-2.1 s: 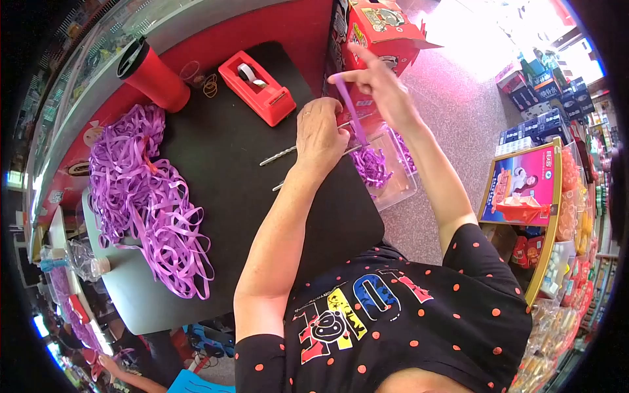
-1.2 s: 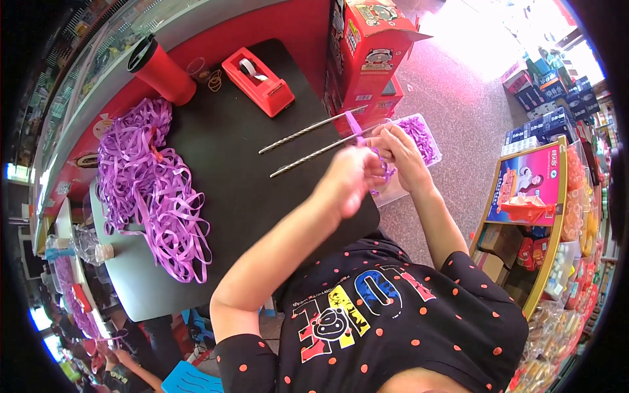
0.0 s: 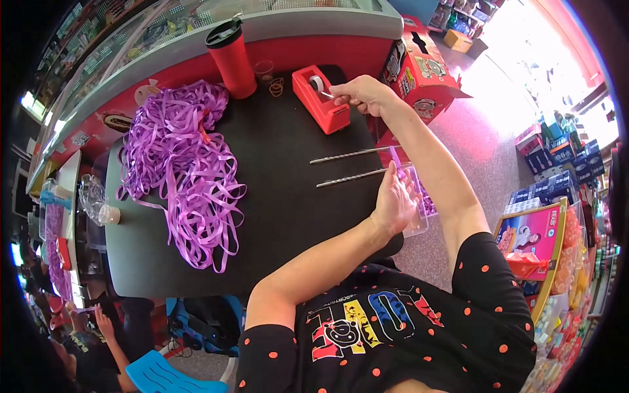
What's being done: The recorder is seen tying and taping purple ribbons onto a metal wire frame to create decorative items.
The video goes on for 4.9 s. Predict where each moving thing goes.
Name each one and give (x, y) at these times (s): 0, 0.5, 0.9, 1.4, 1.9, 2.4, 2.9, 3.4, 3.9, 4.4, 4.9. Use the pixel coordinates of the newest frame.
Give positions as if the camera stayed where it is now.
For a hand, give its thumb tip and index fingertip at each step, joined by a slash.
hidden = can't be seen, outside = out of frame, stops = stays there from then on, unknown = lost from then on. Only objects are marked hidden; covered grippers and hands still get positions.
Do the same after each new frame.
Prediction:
piece of clear tape: (326, 94) (339, 94) (343, 110) (376, 141) (406, 172) (408, 170) hidden hidden hidden hidden hidden
left hand: (389, 161)/(401, 164) (391, 161)/(404, 162) (392, 160)/(408, 156) (395, 163)/(405, 164) (413, 176)/(401, 163) (411, 180)/(402, 168) (414, 179)/(400, 164) (415, 178)/(403, 165) (415, 179)/(402, 164) (410, 181)/(399, 168) (408, 185)/(397, 170)
right hand: (331, 91)/(334, 98) (344, 88)/(350, 93) (347, 109)/(349, 116) (383, 131)/(380, 136) (417, 183)/(412, 180) (424, 181)/(422, 176) (408, 159)/(407, 162) (397, 156)/(398, 156) (395, 159)/(398, 153) (387, 158)/(377, 157) (393, 160)/(385, 164)

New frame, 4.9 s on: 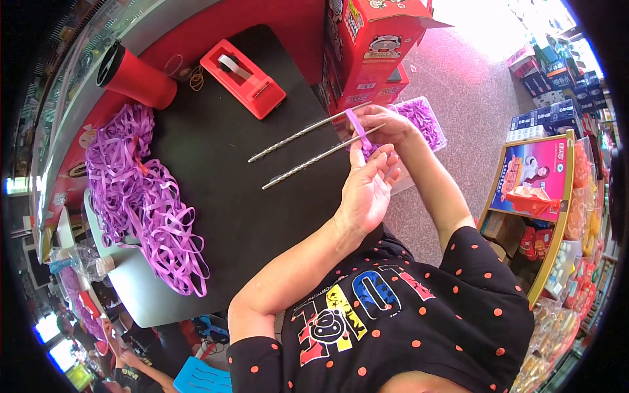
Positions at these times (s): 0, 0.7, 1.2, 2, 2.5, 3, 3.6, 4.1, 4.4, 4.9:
purple ribbon: (358, 126) (356, 124) (356, 124) (358, 126) (353, 116) (367, 118) (373, 111) (406, 105) hidden hidden
purple ribbon: hidden hidden hidden hidden hidden hidden hidden hidden (131, 237) (330, 204)
left hand: (381, 155)/(366, 133) (387, 160)/(367, 128) (385, 168)/(366, 127) (380, 166)/(369, 135) (386, 162)/(369, 129) (396, 149)/(384, 129) (143, 241)/(140, 232) (151, 230)/(149, 225) (119, 232)/(122, 227) (403, 155)/(380, 128)
right hand: (359, 120)/(351, 125) (364, 116)/(364, 120) (367, 117)/(366, 123) (347, 125)/(344, 126) (367, 135)/(358, 124) (373, 102)/(361, 81) (363, 101)/(356, 97) (396, 93)/(394, 90) (405, 96)/(402, 89) (393, 133)/(361, 112)

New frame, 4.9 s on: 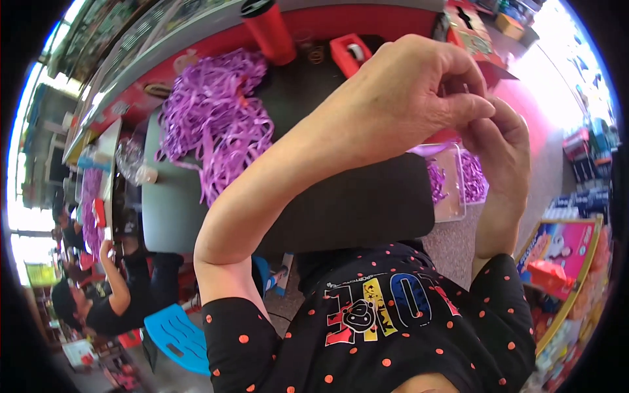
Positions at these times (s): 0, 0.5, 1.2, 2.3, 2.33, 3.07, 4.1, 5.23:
purple ribbon: (432, 148) (506, 138) (420, 133) (423, 141) (424, 141) (417, 155) (415, 154) (401, 163)
left hand: (488, 108)/(475, 103) (500, 128)/(499, 126) (424, 110)/(425, 103) (425, 127)/(424, 122) stops
right hand: (476, 118)/(459, 104) (508, 142)/(505, 135) (430, 135)/(422, 135) (425, 136)/(420, 131) (424, 135)/(419, 130) (413, 181)/(414, 177) (412, 174)/(410, 175) (401, 183)/(401, 184)

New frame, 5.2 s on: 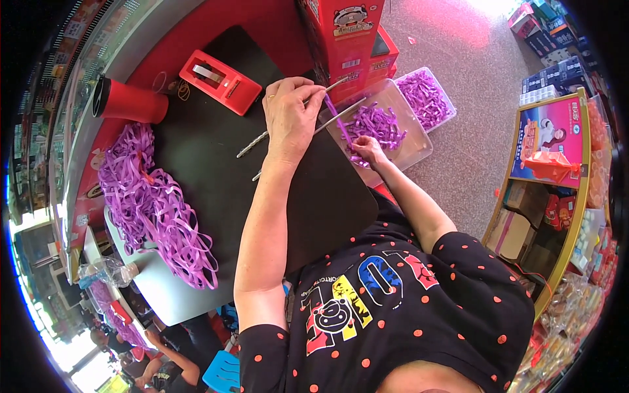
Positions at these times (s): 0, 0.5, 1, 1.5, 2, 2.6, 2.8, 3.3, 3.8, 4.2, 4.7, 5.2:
purple ribbon: (341, 126) (341, 128) (342, 129) (337, 135) (362, 146) (383, 165) (383, 163) (390, 164) (294, 47) (314, 76) (350, 115) (359, 137)
right hand: (350, 145)/(352, 146) (358, 156)/(359, 151) (358, 166)/(357, 162) (361, 175)/(359, 172) (395, 206)/(396, 199) (425, 247)/(430, 242) (427, 246)/(428, 238) (456, 265)/(460, 244) outside (298, 21)/(285, 27) (389, 155)/(377, 145) (428, 171)/(401, 152)

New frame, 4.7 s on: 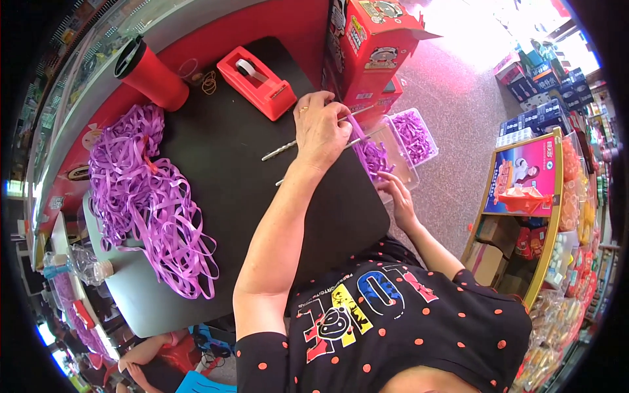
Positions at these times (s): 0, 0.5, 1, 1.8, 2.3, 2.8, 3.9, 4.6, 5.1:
purple ribbon: (362, 140) (376, 159) (354, 102) (356, 130) (356, 128) (356, 127) (361, 123) (359, 125) (363, 128)
piece of clear tape: hidden hidden hidden hidden hidden hidden (264, 70) (282, 81) (293, 79)
left hand: (342, 123)/(345, 116) (341, 121)/(345, 114) (341, 121)/(339, 104) (333, 108)/(330, 94) (387, 157)/(398, 164) (360, 139)/(375, 128) (365, 135)/(370, 132) (366, 136)/(382, 124) (362, 134)/(380, 126)
right hand: (389, 180)/(378, 171) (435, 189)/(411, 174) (395, 52)/(362, 46) (392, 135)/(372, 143) (382, 116)/(370, 126) (389, 118)/(377, 127) (272, 67)/(284, 70) (292, 85)/(297, 88) (298, 83)/(304, 79)

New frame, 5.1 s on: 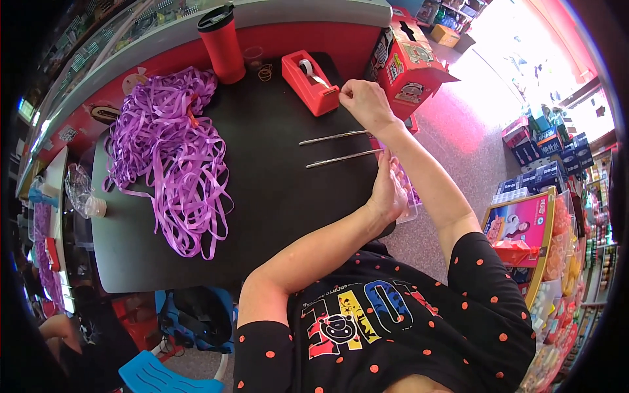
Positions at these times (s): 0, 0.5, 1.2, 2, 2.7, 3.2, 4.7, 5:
piece of clear tape: (337, 91) (394, 150) hidden hidden hidden hidden hidden hidden
left hand: (383, 148)/(396, 148) (402, 159)/(389, 149) (405, 169)/(380, 152) (408, 172)/(382, 152) (407, 176)/(385, 152) (406, 179)/(381, 156) stops
right hand: (341, 95)/(345, 94) (405, 151)/(403, 150) (415, 166)/(411, 162) (381, 139)/(381, 143) (385, 136)/(380, 142) (374, 146)/(361, 142) (380, 143)/(378, 146) (380, 144)/(378, 147)

